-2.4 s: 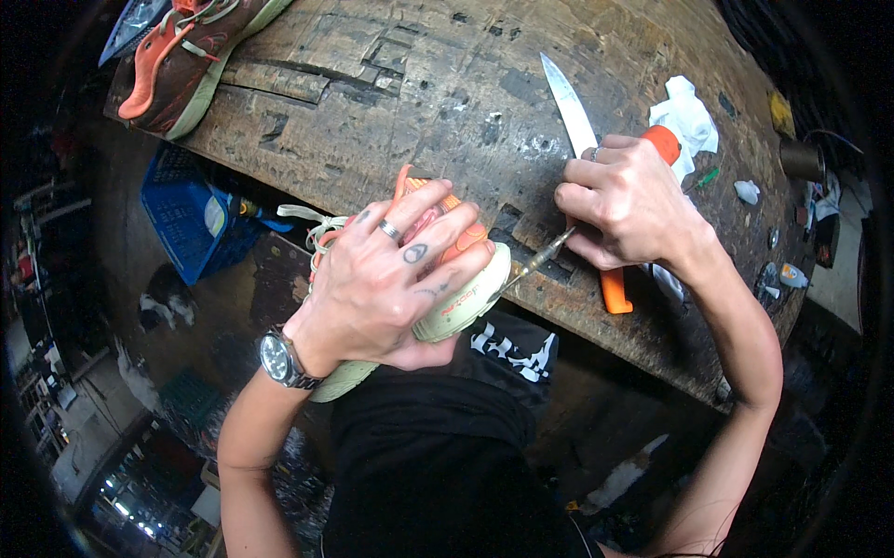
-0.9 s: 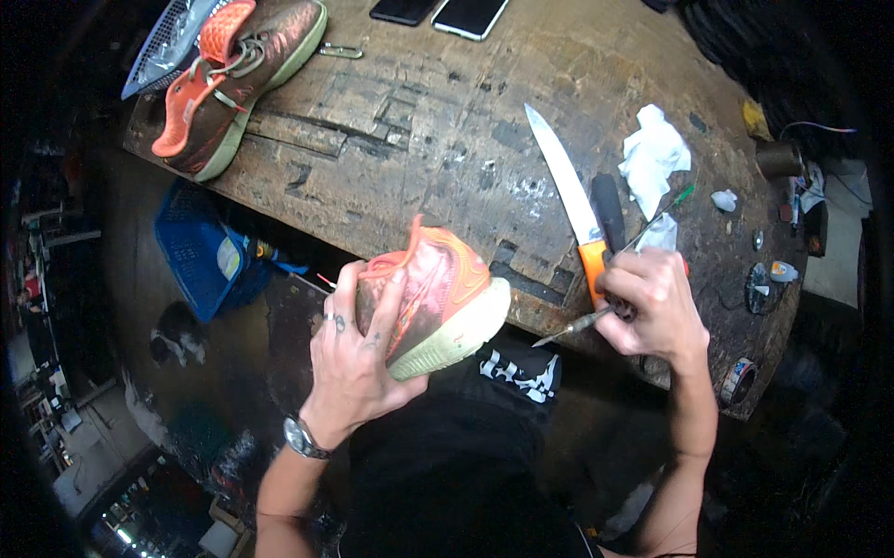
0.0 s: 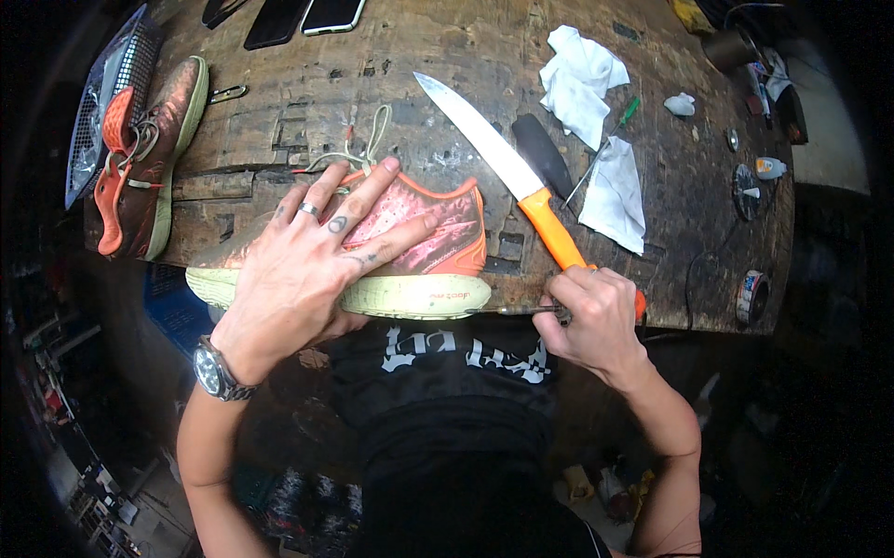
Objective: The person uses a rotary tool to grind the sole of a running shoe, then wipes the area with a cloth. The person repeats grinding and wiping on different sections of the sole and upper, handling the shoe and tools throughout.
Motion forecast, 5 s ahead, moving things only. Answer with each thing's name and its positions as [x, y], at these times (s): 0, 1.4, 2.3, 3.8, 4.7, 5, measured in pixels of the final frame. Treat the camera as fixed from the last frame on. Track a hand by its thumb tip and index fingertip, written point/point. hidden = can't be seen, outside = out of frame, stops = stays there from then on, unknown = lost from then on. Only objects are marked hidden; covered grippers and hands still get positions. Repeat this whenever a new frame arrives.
pink and orange running shoe with pale green sole: [366, 251] [365, 254] hidden [355, 258] stops
orange rotary tool: [601, 307] [602, 302] [605, 304] [614, 312] [620, 316] [624, 317]

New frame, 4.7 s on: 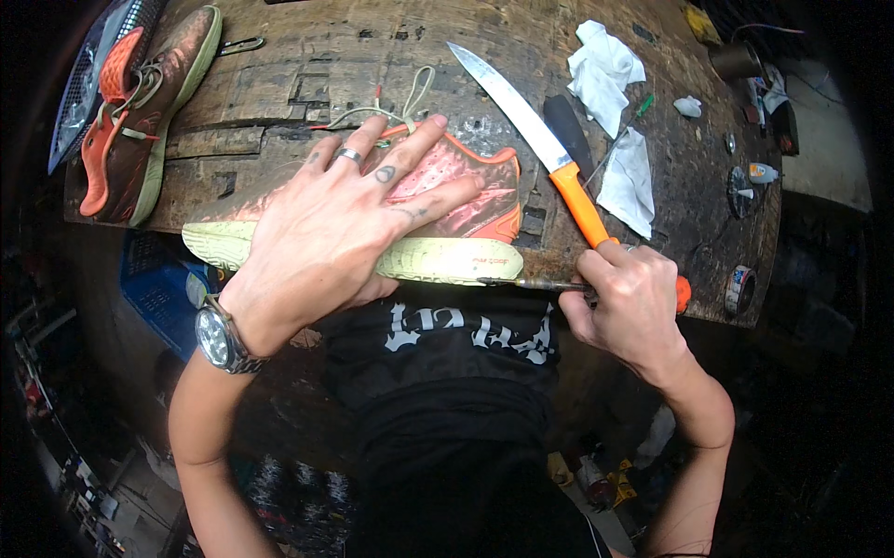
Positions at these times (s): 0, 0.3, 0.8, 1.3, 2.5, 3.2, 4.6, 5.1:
orange rotary tool: [637, 293] [642, 293] [648, 295] [651, 297] [665, 297] [616, 359] [688, 204] [688, 204]
small folded white cloth: [629, 183] [629, 183] [629, 183] [629, 183] [629, 183] [629, 183] [630, 171] [734, 352]
left hand: [372, 268]/[478, 175] [383, 257]/[473, 178] [380, 260]/[479, 174] [382, 262]/[480, 171] [388, 242]/[476, 172] [430, 294]/[483, 243] [414, 332]/[400, 316] [400, 314]/[383, 302]
right hand: [574, 292]/[595, 284] [571, 292]/[593, 283] [578, 291]/[602, 284] [575, 290]/[598, 282] [592, 292]/[610, 282] [613, 387]/[604, 335] [632, 204]/[639, 201] [762, 337]/[756, 341]

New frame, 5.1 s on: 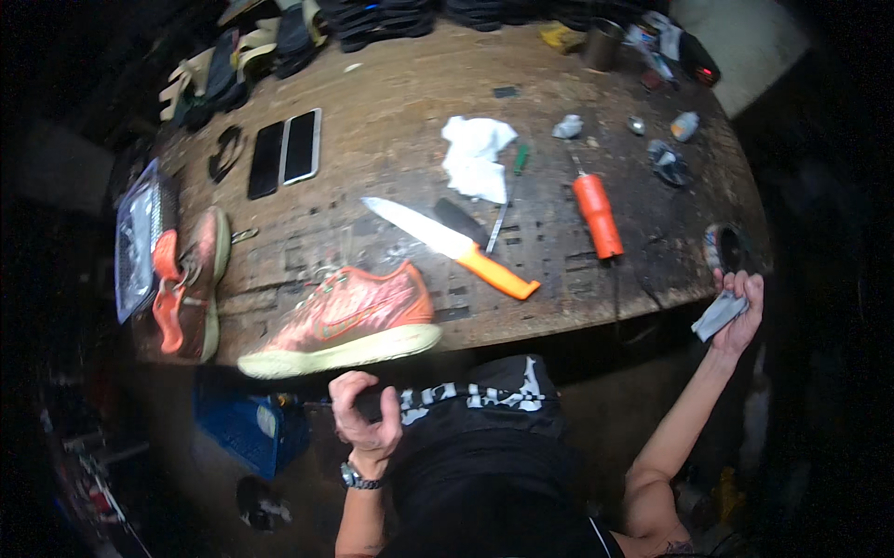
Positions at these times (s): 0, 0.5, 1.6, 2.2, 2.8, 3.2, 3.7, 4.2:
pink and orange running shoe with pale green sole: [349, 325] [349, 325] [349, 321] [353, 325] [351, 324] [341, 330] [334, 330] [326, 329]
small folded white cloth: [718, 315] [735, 266] [438, 352] [428, 356] [413, 363] [438, 347] [410, 331] hidden
left hand: [387, 391]/[363, 381] [355, 383]/[332, 368] [397, 361]/[367, 314] [396, 363]/[374, 318] [395, 363]/[375, 316] [386, 378]/[349, 316] [350, 369]/[321, 330] [342, 365]/[324, 330]
right hand: [748, 281]/[747, 289] [730, 254]/[729, 249] [433, 355]/[425, 341] [419, 357]/[414, 345] [414, 365]/[403, 355] [437, 347]/[433, 335] [405, 380]/[391, 360] [381, 385]/[371, 362]

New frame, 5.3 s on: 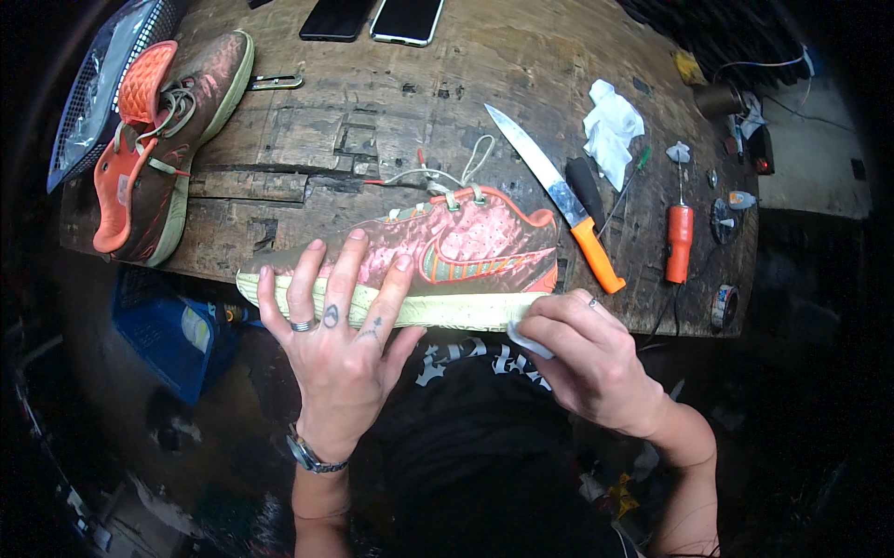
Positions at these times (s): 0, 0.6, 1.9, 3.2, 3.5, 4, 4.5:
pink and orange running shoe with pale green sole: [419, 265] [444, 260] [428, 263] [420, 263] [425, 263] [437, 260] [431, 271]
orange rotary tool: [679, 241] [679, 241] [679, 241] [679, 241] [679, 241] [682, 233] [701, 295]
small folded white cloth: [528, 339] hidden [740, 326] [454, 318] [537, 283] [632, 240] [632, 240]
left hand: [413, 326]/[405, 262] [400, 326]/[366, 246] [354, 327]/[309, 248] [364, 325]/[349, 238] [366, 330]/[343, 249] [348, 324]/[322, 244] [419, 349]/[408, 268]
right hand: [538, 357]/[528, 331] [422, 362]/[426, 336] [742, 314]/[744, 306] [451, 350]/[449, 339] [443, 348]/[445, 332] [664, 233]/[692, 205] [707, 298]/[709, 250]

